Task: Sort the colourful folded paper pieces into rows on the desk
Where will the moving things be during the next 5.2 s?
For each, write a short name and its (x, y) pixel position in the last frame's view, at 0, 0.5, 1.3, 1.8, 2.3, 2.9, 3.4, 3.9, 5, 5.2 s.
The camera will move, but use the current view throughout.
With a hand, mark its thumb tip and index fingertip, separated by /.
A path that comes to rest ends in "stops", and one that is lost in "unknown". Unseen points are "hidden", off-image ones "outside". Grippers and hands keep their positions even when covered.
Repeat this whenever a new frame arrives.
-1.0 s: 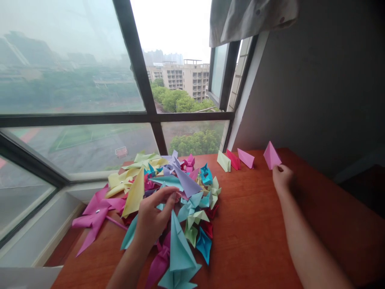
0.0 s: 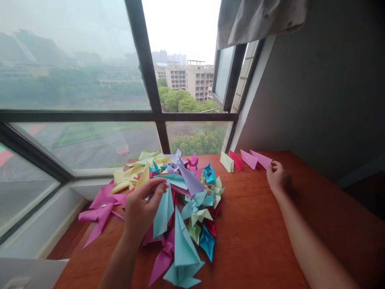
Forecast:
light blue paper airplane: (163, 213) (163, 212) (166, 207) (192, 211) (198, 212) (208, 218) (209, 213) (199, 193) (278, 157) (284, 155)
left hand: (164, 185)/(167, 181) (166, 189)/(166, 184) (165, 185)/(164, 187) (185, 191)/(182, 193) (193, 196)/(191, 199) (199, 202)/(198, 192) (191, 203)/(194, 199) (183, 194)/(182, 189) (184, 194)/(184, 190) (184, 194)/(185, 191)
right hand: (271, 166)/(271, 162) (217, 175)/(213, 178) (219, 183)/(215, 183) (210, 206)/(200, 198) (203, 206)/(193, 200) (200, 204)/(198, 204) (207, 196)/(204, 194) (213, 198)/(210, 194) unknown

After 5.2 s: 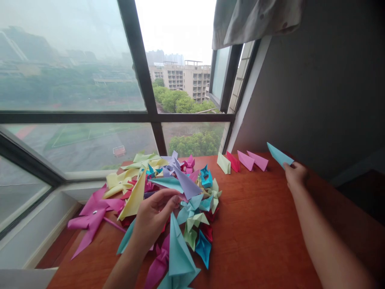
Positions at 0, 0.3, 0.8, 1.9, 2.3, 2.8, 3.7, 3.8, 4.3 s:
light blue paper airplane: (280, 156) (270, 158) (269, 159) stops
light blue paper airplane: (180, 254) (180, 254) (180, 254) (180, 254) (176, 254) (196, 215) (202, 209) stops
left hand: (179, 199)/(180, 195) (178, 198)/(180, 196) (178, 199)/(180, 195) (175, 196)/(176, 192) (178, 197)/(180, 194) (173, 193)/(176, 190) (181, 195)/(182, 191) (182, 195)/(182, 191) (179, 200)/(178, 194)
right hand: (284, 163)/(283, 166) (274, 165)/(274, 165) (276, 166)/(277, 162) (190, 239)/(184, 234) (180, 270)/(190, 257) (206, 211)/(204, 218) (211, 202)/(207, 209) (211, 203)/(207, 209) (211, 198)/(208, 206)

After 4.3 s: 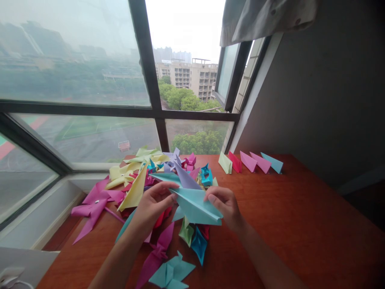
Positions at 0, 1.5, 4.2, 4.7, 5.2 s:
light blue paper airplane: (197, 206) (190, 192) (286, 163) stops
left hand: (178, 196)/(177, 189) (173, 188)/(171, 186) (178, 194)/(179, 192) (179, 193)/(181, 191) (183, 199)/(187, 198)
right hand: (209, 196)/(206, 203) (209, 189)/(207, 192) unknown

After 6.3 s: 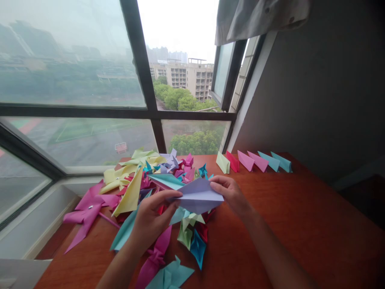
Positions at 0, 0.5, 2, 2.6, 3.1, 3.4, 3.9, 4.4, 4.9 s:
lavender paper airplane: (199, 196) (195, 192) (195, 191) (312, 150) (294, 158) (292, 156) (292, 156) (288, 161) (288, 161)
left hand: (178, 202)/(181, 196) (174, 198)/(175, 193) (176, 197)/(175, 192) (173, 195)/(176, 191) (175, 200)/(181, 190) (173, 198)/(175, 190) (174, 198)/(176, 192) (168, 193)/(170, 188) (167, 194)/(170, 188)
right hand: (210, 184)/(208, 186) (213, 178)/(206, 185) (209, 187)/(205, 189) (304, 161)/(304, 166) (303, 160)/(306, 160) (299, 166)/(301, 167) (302, 164)/(306, 165) (294, 163)/(295, 158) (201, 184)/(197, 185)

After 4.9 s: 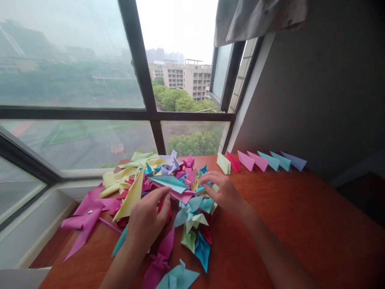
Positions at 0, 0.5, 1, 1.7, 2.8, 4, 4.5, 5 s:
light blue paper airplane: (171, 183) (170, 180) (199, 178) (186, 181) (184, 185) (197, 201) stops
pink paper airplane: (183, 195) (174, 189) (199, 187) (192, 195) (192, 253) stops
left hand: (170, 197)/(172, 190) (172, 199)/(176, 194) (169, 197)/(174, 192) (164, 190)/(163, 179) (165, 192)/(163, 186) (175, 201)/(182, 200) (178, 203)/(186, 203) (176, 202)/(183, 201)
right hand: (204, 185)/(199, 187) (186, 194)/(178, 189) (213, 179)/(209, 177) (206, 190)/(198, 182) (206, 191)/(204, 172) (211, 189)/(205, 190) (208, 197)/(198, 195) (213, 197)/(199, 194)

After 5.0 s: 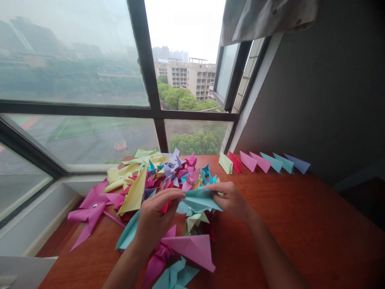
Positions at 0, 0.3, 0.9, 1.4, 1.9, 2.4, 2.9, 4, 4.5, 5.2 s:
light blue paper airplane: (200, 201) (199, 198) (191, 188) (201, 174) (242, 158) (238, 159) (247, 160) (242, 162) stops
pink paper airplane: (194, 249) (194, 249) (194, 249) (194, 249) (194, 249) (194, 249) (194, 249) (190, 253) (186, 257) (186, 246)
left hand: (179, 199)/(185, 198) (176, 197)/(182, 196) (172, 191)/(171, 186) (171, 188)/(169, 177) (175, 191)/(176, 185) (176, 193)/(178, 187) (177, 193)/(179, 187) (175, 192)/(178, 187) (175, 192)/(179, 189) (172, 191)/(175, 187)
right hand: (215, 195)/(201, 192) (218, 195)/(204, 188) (214, 193)/(206, 184) (219, 179)/(217, 183) (248, 166)/(247, 170) (244, 167)/(243, 171) (253, 167)/(251, 168) (196, 247)/(193, 250) (188, 251)/(189, 249) (193, 243)/(193, 248)

